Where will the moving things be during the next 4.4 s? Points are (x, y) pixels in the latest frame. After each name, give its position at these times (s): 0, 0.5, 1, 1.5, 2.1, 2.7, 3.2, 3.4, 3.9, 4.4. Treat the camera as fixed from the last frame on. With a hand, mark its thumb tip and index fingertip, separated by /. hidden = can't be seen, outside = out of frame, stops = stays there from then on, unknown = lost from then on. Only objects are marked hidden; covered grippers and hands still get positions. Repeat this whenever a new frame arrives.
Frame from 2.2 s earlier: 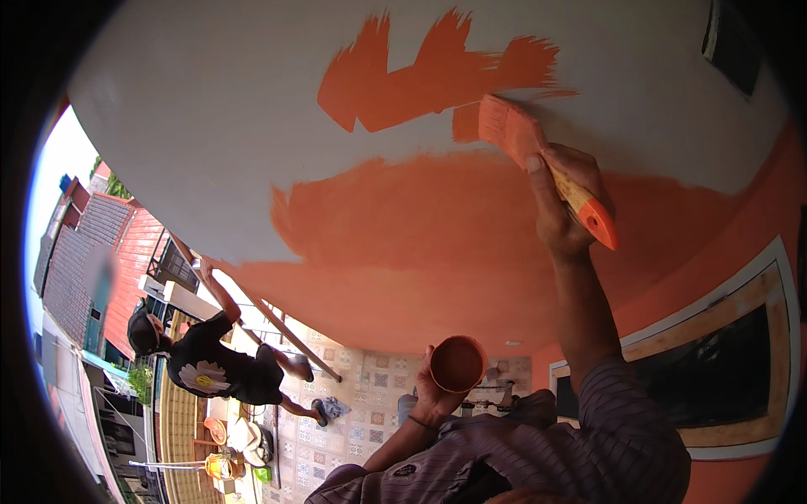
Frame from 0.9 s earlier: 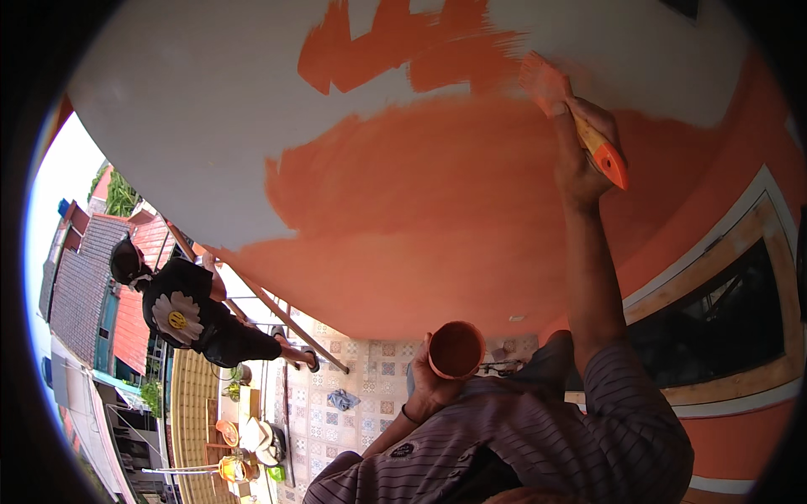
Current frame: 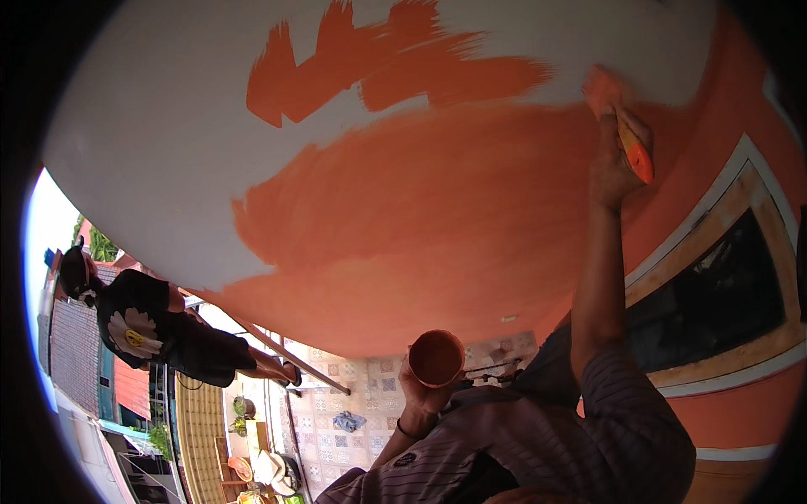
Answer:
orange-handled paintbrush: (618, 118) (655, 154) (641, 103) (339, 192) (407, 234) (417, 206) (340, 175) (324, 175) (337, 108) (380, 130)
small round paint cup: (436, 359) (441, 363) (437, 360) (435, 364) (428, 373) (423, 377) (420, 376) (424, 374) (422, 374) (418, 378)
left hand: (405, 350)/(433, 337) (405, 341)/(438, 336) (409, 347)/(439, 336) (404, 354)/(430, 341) (399, 369)/(419, 355) (393, 375)/(412, 361) (391, 373)/(409, 360) (393, 371)/(413, 358) (391, 373)/(409, 358) (388, 376)/(405, 362)
right hand: (600, 111)/(611, 106) (638, 142)/(647, 141) (621, 89)/(629, 88) (350, 188)/(343, 190) (412, 230)/(408, 233) (409, 205)/(405, 212) (341, 182)/(333, 183) (327, 174)/(319, 180) (335, 124)/(325, 130) (376, 153)/(367, 157)

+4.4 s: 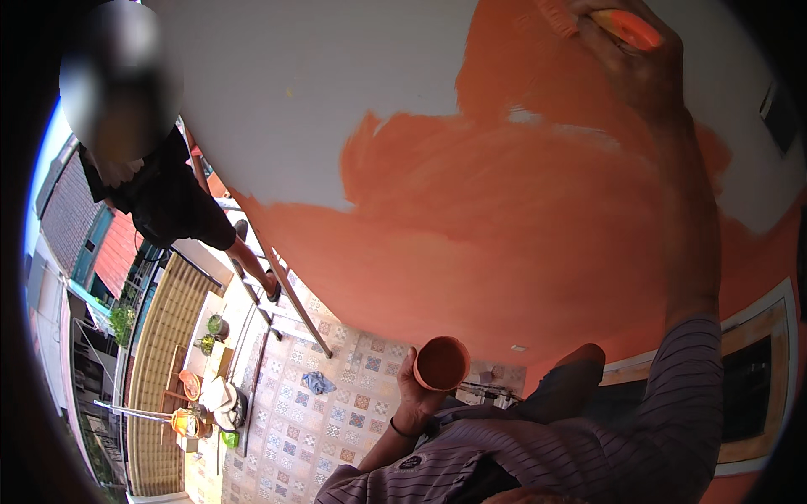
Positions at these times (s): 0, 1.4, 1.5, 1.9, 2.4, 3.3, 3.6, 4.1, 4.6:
orange-handled paintbrush: (593, 16) (752, 235) (734, 205) (764, 241) (745, 238) (554, 86) (747, 153) (585, 8) outside
small round paint cup: (441, 364) (464, 365) (474, 362) (479, 360) (489, 360) (483, 360) (467, 363) (461, 358) (434, 363)
left hand: (406, 349)/(433, 340) (445, 348)/(481, 345) (457, 346)/(493, 346) (478, 347)/(508, 343) (490, 350)/(520, 344) (465, 341)/(503, 339) (448, 347)/(481, 344) (434, 341)/(467, 337) (408, 352)/(440, 343)
right hand: (569, 40)/(565, 33) (742, 214)/(747, 214) (720, 201)/(727, 196) (752, 223)/(757, 221) (733, 217)/(740, 221) (562, 94)/(573, 93) (744, 143)/(747, 142) (581, 12)/(581, 12) outside

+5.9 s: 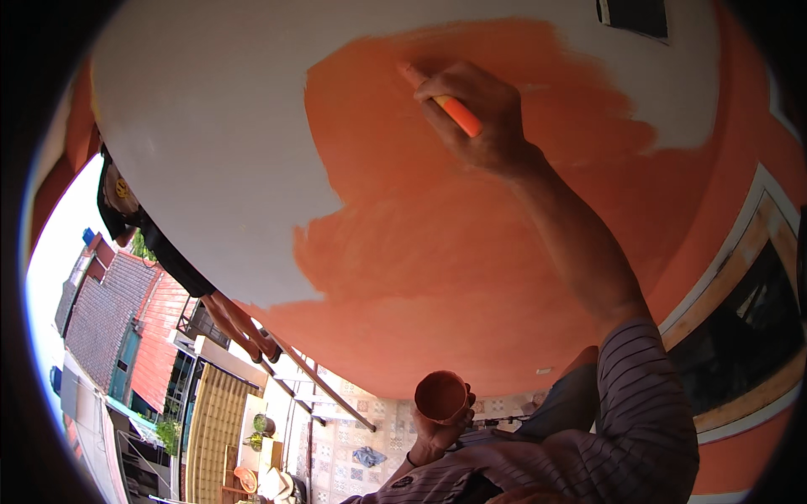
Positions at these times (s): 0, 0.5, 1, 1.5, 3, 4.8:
orange-handled paintbrush: (435, 96) (329, 170) (336, 209) (356, 211) (452, 211) (649, 74)
small round paint cup: (441, 397) (428, 402) (424, 405) (423, 404) (433, 406) (445, 393)
left hand: (420, 388)/(446, 382) (407, 398)/(432, 384) (399, 399)/(424, 387) (402, 398)/(427, 388) (414, 395)/(443, 385) (429, 382)/(459, 374)
right hand: (447, 94)/(447, 88) (336, 158)/(330, 162) (338, 186)/(334, 193) (359, 191)/(356, 197) (458, 208)/(449, 204) (637, 59)/(641, 59)

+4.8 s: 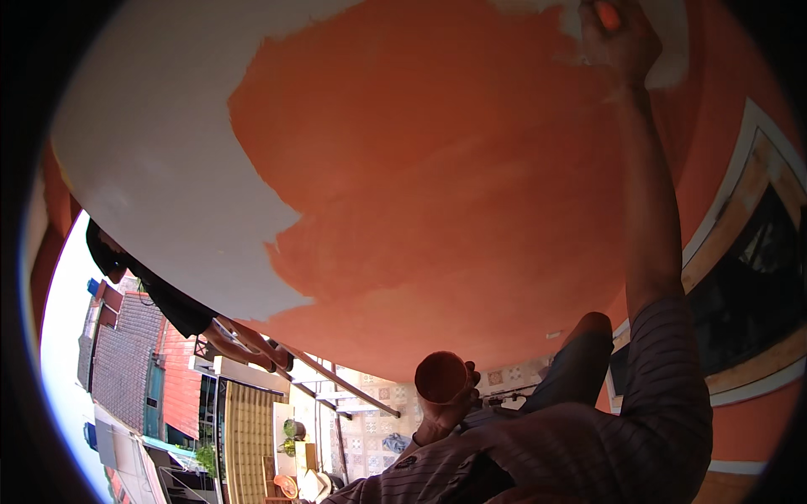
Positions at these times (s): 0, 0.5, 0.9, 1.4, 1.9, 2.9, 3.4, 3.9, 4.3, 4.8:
orange-handled paintbrush: (601, 10) outside (598, 0) (653, 7) (696, 19) (615, 2) (539, 33) (567, 42) (656, 55) (596, 61)
left hand: (424, 369)/(452, 358) (433, 364)/(460, 355) (437, 363)/(464, 353) (435, 369)/(464, 353) (438, 360)/(467, 352) stops
right hand: outside outside outside outside (683, 4)/(685, 3) outside (534, 33)/(536, 27) (572, 41)/(564, 43) (640, 45)/(640, 42) (580, 59)/(584, 57)

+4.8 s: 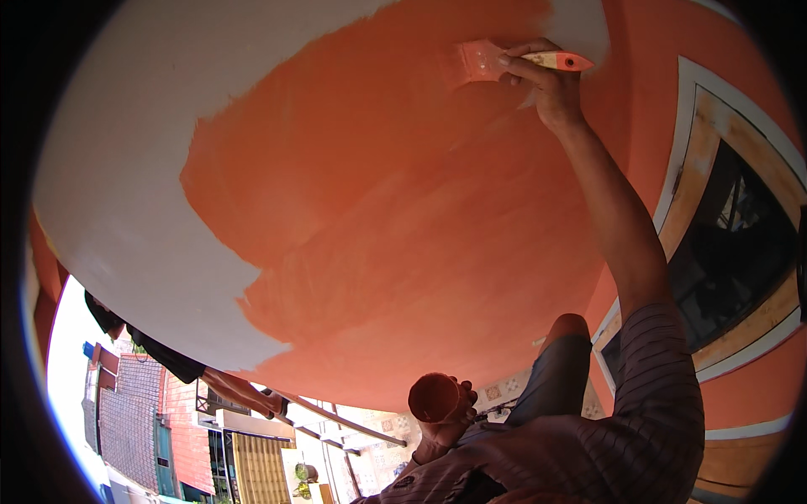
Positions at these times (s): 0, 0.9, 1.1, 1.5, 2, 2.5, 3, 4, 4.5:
orange-handled paintbrush: (521, 60) (528, 95) (589, 59) (486, 158) (519, 160) (528, 142) (624, 95) (508, 124) (491, 166)
right hand: (504, 62)/(508, 59) (525, 100)/(526, 96) (579, 59)/(576, 55) (490, 155)/(486, 158) (520, 150)/(521, 153) (526, 134)/(525, 132) (592, 69)/(592, 69) (498, 131)/(499, 130) (489, 173)/(485, 174)

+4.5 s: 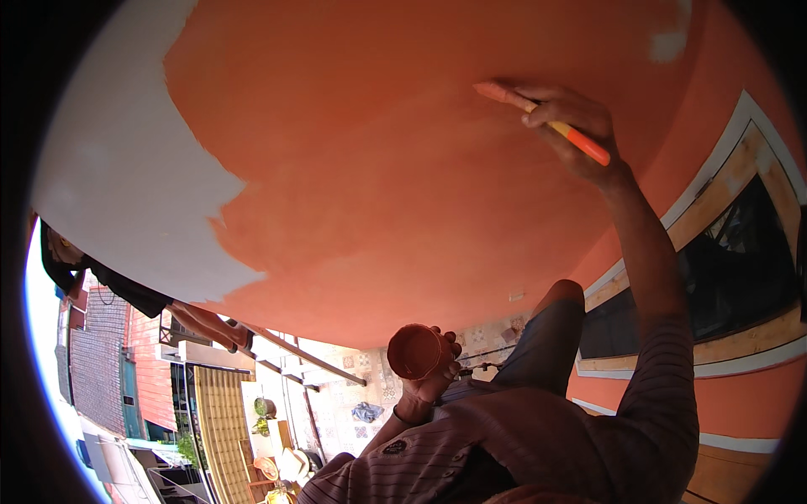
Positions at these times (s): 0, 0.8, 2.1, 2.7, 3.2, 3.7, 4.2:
orange-handled paintbrush: (538, 116) outside (192, 99) (508, 7) (464, 46) outside outside
small round paint cup: (415, 353) (414, 356) (414, 357) (395, 366) (397, 355) (397, 361) (398, 364)
left hand: (405, 345)/(434, 330) (396, 347)/(421, 334) (392, 350)/(414, 339) (379, 361)/(401, 346) (380, 350)/(412, 335) (383, 355)/(409, 341) (378, 357)/(406, 342)
right hand: (532, 122)/(530, 121) outside (188, 57)/(187, 62) (489, 4)/outside (462, 42)/(451, 40) outside outside

